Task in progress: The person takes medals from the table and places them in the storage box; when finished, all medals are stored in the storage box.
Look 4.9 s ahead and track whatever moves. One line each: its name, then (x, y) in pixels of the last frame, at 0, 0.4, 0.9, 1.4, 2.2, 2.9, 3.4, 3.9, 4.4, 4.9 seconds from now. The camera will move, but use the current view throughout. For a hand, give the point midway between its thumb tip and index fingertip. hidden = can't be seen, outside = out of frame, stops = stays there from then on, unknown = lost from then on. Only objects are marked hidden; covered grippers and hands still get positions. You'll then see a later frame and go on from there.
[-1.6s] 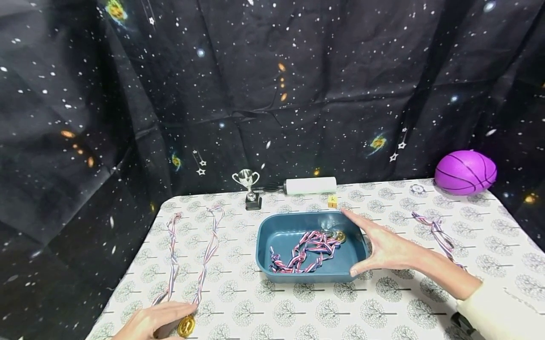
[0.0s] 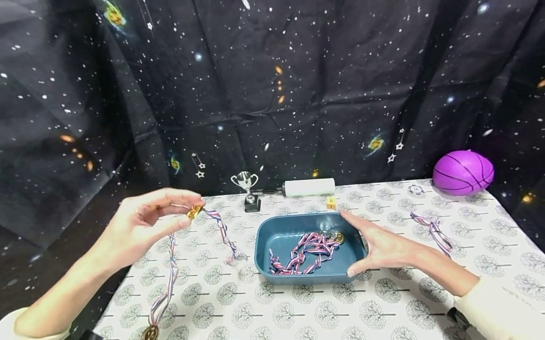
gold medal with striped ribbon: (195, 212) (197, 182) (197, 143) (212, 156) (279, 227) (324, 234) (323, 232) (325, 234) (319, 235) (319, 235)
left hand: (193, 212) (194, 181) (193, 139) (210, 154) (281, 226) (326, 235) (325, 233) (325, 228) (307, 216) (272, 223)

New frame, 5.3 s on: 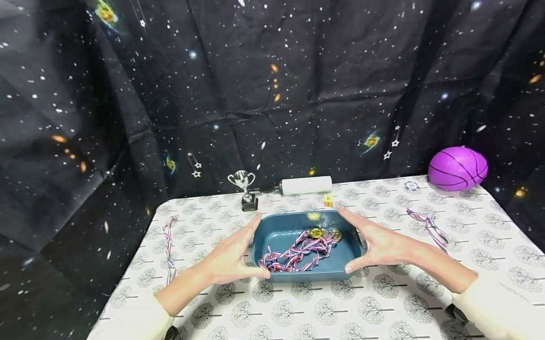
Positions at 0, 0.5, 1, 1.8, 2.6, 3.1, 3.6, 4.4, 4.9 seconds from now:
bronze medal with striped ribbon: (437, 236) (437, 236) (437, 236) (470, 286) (469, 283) (463, 247) (432, 191) (343, 174) (281, 195)
right hand: (335, 234) (369, 225) (435, 243) (460, 276) (459, 281) (454, 247) (422, 195) (339, 176) (280, 197)

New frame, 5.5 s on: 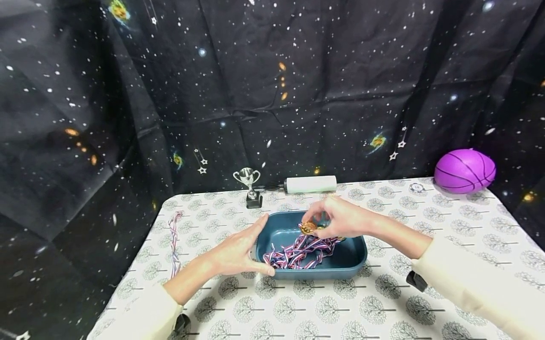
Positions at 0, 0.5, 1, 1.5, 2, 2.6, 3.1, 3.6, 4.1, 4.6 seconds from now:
bronze medal with striped ribbon: (308, 228) (319, 230) (317, 229) (317, 229) (317, 229) (317, 229) (316, 228) (305, 231) stops
right hand: (305, 229) (314, 230) (317, 217) (332, 218) (342, 236) stops

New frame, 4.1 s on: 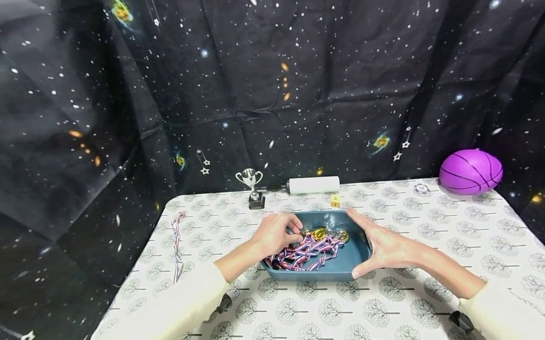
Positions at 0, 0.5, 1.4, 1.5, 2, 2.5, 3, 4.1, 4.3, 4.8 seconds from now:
bronze medal with striped ribbon: (178, 258) (178, 258) (178, 258) (178, 258) (178, 258) (178, 258) (146, 336) (162, 235) (165, 227) (176, 193)
left hand: (298, 232) (252, 213) (185, 267) (179, 276) (162, 312) (161, 322) (164, 319) (170, 231) (173, 223) (179, 194)

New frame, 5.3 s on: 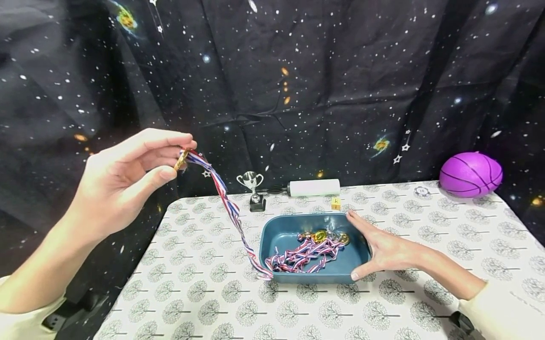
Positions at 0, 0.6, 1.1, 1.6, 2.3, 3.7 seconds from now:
bronze medal with striped ribbon: (181, 161) (196, 146) (246, 186) (289, 204) (294, 229) (299, 236)
left hand: (184, 158) (199, 144) (248, 184) (288, 205) (306, 220) (267, 221)

